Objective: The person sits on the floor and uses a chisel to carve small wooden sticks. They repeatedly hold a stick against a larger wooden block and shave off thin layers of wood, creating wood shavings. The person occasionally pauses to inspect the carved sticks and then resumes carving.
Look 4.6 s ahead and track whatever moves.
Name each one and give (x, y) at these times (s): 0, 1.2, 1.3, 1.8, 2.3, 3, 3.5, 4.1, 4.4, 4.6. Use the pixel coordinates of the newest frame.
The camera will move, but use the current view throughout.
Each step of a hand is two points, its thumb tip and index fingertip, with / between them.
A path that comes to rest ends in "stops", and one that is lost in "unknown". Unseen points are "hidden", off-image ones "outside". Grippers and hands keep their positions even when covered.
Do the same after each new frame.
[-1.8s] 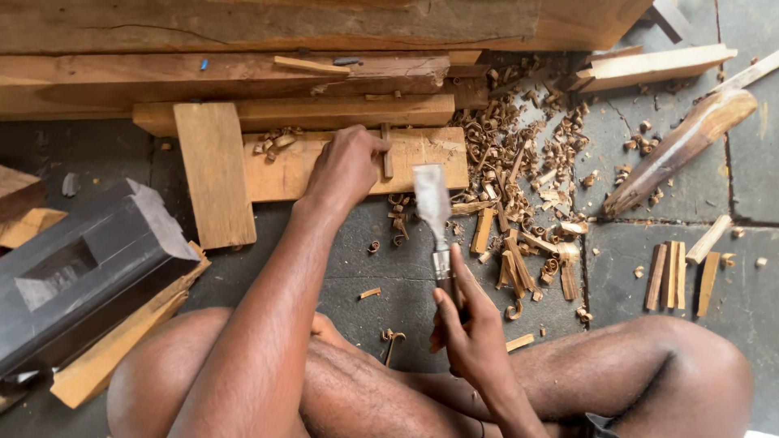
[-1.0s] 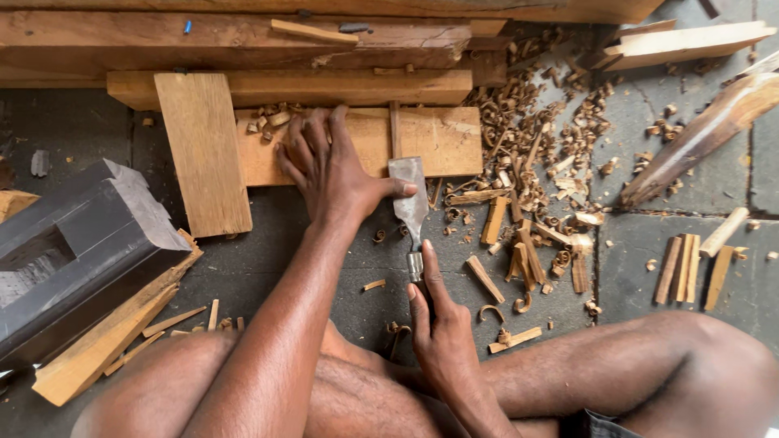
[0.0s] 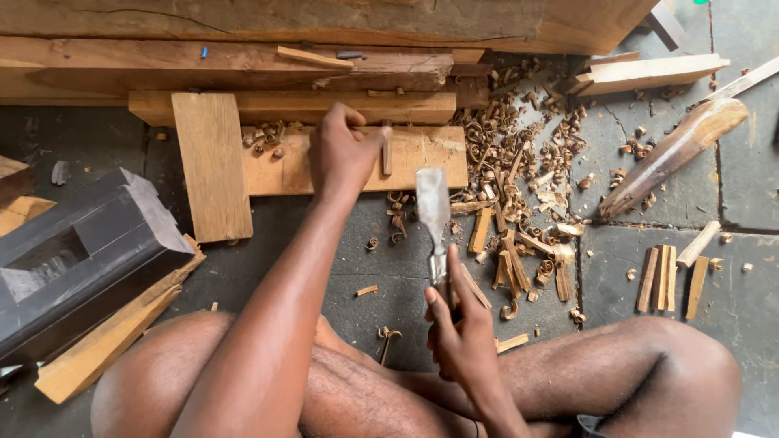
wide chisel with wooden handle: (438, 259) (403, 241) (408, 217) (481, 243) (426, 264) (423, 263) (413, 230) (450, 227) (476, 241) (468, 265)
small dark wooden stick: (387, 151) (388, 145) (388, 145) (388, 145) (398, 155) (402, 145) (402, 145) (402, 145) (405, 145) (410, 151)
left hand: (388, 137)/(361, 130) (413, 178)/(339, 138) (410, 159)/(333, 131) (368, 177)/(334, 147) (401, 152)/(379, 156) (422, 211)/(358, 140) (413, 170)/(362, 147) (379, 152)/(356, 146) (415, 150)/(383, 131) (417, 159)/(404, 144)
right hand: (426, 293)/(454, 243) (396, 259)/(414, 215) (402, 244)/(419, 203) (464, 265)/(496, 231) (422, 300)/(437, 252) (420, 294)/(436, 249) (408, 249)/(424, 208) (461, 242)/(436, 239) (463, 269)/(467, 241) (457, 295)/(473, 257)

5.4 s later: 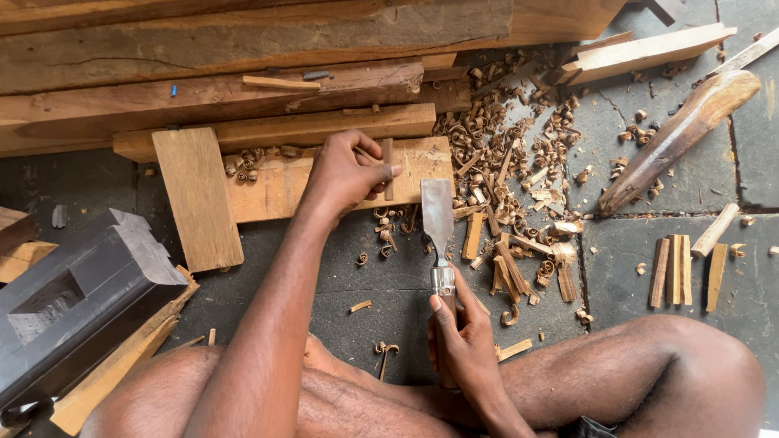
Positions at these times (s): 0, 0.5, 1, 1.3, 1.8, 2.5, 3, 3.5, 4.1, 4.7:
wide chisel with wooden handle: (442, 270) (443, 267) (449, 263) (445, 265) (405, 270) (397, 260) (393, 226) (454, 254) (447, 252) (448, 198)
small dark wooden stick: (388, 168) (385, 168) (376, 196) (371, 181) (365, 163) (371, 154) (372, 159) (373, 163) (373, 160) (367, 181)
left hand: (396, 169)/(379, 157) (384, 162)/(365, 148) (371, 180)/(353, 156) (364, 168)/(362, 175) (370, 157)/(356, 154) (394, 211)/(339, 144) (390, 165)/(349, 165) (381, 165)/(353, 158) (376, 154)/(365, 145) (363, 181)/(345, 167)
right hand: (431, 302)/(448, 262) (431, 298)/(448, 259) (437, 293)/(454, 256) (429, 299)/(465, 250) (402, 305)/(420, 257) (394, 286)/(411, 242) (385, 248)/(405, 206) (449, 284)/(460, 241) (439, 278)/(453, 237) (432, 211)/(455, 190)

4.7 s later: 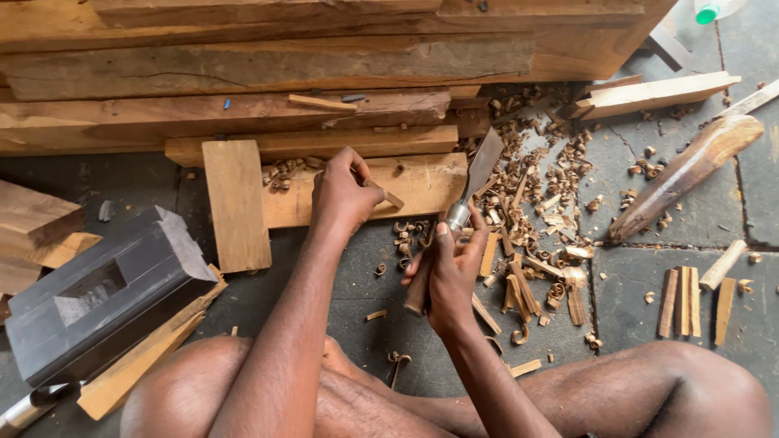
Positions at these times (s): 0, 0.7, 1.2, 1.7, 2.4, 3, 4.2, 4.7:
wide chisel with wooden handle: (459, 213) (464, 300) (483, 299) (461, 285) (430, 277) (427, 278) (484, 242) (433, 279)
small dark wooden stick: (383, 193) (379, 178) (394, 181) (395, 180) (396, 173) (401, 176) (401, 176) (394, 175)
left hand: (379, 194)/(364, 180) (390, 183)/(379, 171) (403, 188)/(389, 174) (403, 185)/(393, 189) (399, 174)/(389, 177) (412, 211)/(378, 161) (383, 184)/(361, 178) (403, 181)/(386, 179)
right hand: (443, 224)/(466, 206) (456, 333)/(470, 285) (470, 327)/(490, 281) (447, 321)/(472, 265) (420, 311)/(437, 258) (418, 305)/(433, 259) (456, 268)/(499, 229) (426, 313)/(443, 266)

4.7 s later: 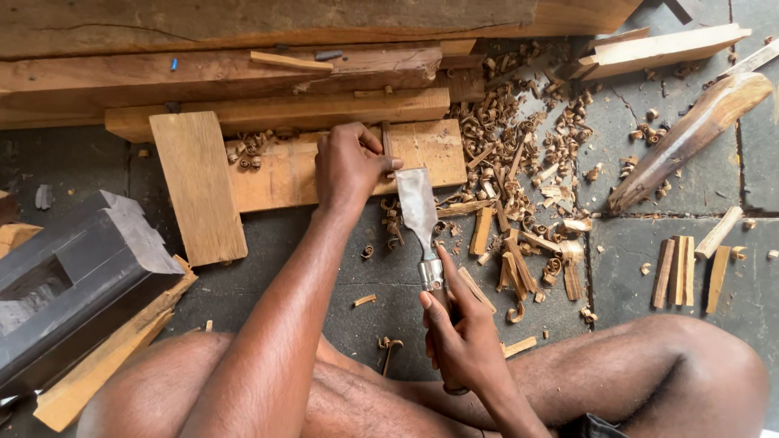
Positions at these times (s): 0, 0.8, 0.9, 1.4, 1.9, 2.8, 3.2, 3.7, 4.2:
wide chisel with wooden handle: (430, 264) (423, 262) (422, 256) (415, 230) (412, 202) (460, 263) (448, 263) (443, 264) (442, 261)
left hand: (396, 156)/(377, 153) (413, 205)/(346, 129) (414, 201)/(342, 130) (410, 167)/(333, 124) (394, 158)/(323, 114) (388, 151)/(378, 145) (390, 153)/(379, 155) (374, 154)/(371, 149) (382, 147)/(377, 145)
right hand: (422, 301)/(440, 249) (413, 288)/(430, 244) (416, 287)/(433, 240) (404, 256)/(422, 215) (401, 221)/(418, 185) (449, 290)/(467, 244) (436, 294)/(456, 245) (432, 294)/(448, 248) (424, 302)/(453, 243)

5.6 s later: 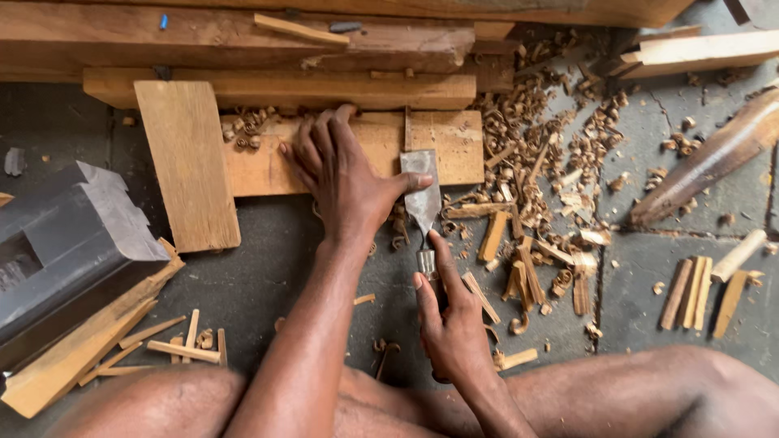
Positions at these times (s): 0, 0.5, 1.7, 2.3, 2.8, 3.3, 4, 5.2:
wide chisel with wooden handle: (426, 253) (422, 208) (439, 268) (436, 258) (430, 200) (498, 236) (442, 267) (421, 200)
left hand: (432, 184)/(346, 108) (423, 141)/(335, 93) (417, 139)/(397, 131) (434, 190)/(363, 119) (426, 115)/(350, 92) (396, 144)/(363, 125) (413, 131)/(391, 127) (425, 140)/(368, 115)
right hand: (417, 278)/(437, 225) (406, 239)/(438, 191) (437, 305)/(447, 259) (434, 295)/(448, 252) (425, 227)/(443, 196) (493, 276)/(501, 233) (439, 306)/(455, 253) (416, 229)/(434, 187)

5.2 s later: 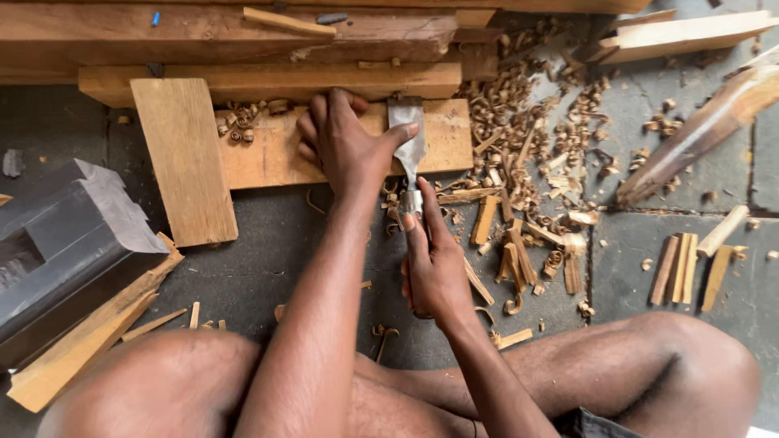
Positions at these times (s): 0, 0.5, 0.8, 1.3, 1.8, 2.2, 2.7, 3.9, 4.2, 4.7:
wide chisel with wooden handle: (413, 195) (468, 262) (450, 253) (436, 256) (423, 257) (426, 256) (425, 241) (475, 261) (458, 252) (444, 253)
small dark wooden stick: hidden (388, 131) (387, 144) (381, 131) (387, 132) (394, 133) (400, 123) (398, 145) (393, 147) (386, 137)
left hand: (417, 137)/(361, 113) (402, 139)/(382, 124) (389, 139)/(381, 137) (384, 132)/(374, 130) (386, 128)/(380, 132) (396, 134)/(373, 134) (428, 179)/(367, 125) (389, 139)/(398, 134) (398, 145)/(395, 131) (393, 134)/(380, 126)
right hand: (407, 222)/(425, 182) (459, 295)/(482, 245) (444, 288)/(461, 239) (433, 290)/(443, 241) (421, 290)/(432, 243) (423, 290)/(438, 240) (423, 275)/(438, 229) (470, 288)/(489, 240) (453, 284)/(471, 239) (434, 283)/(456, 234)

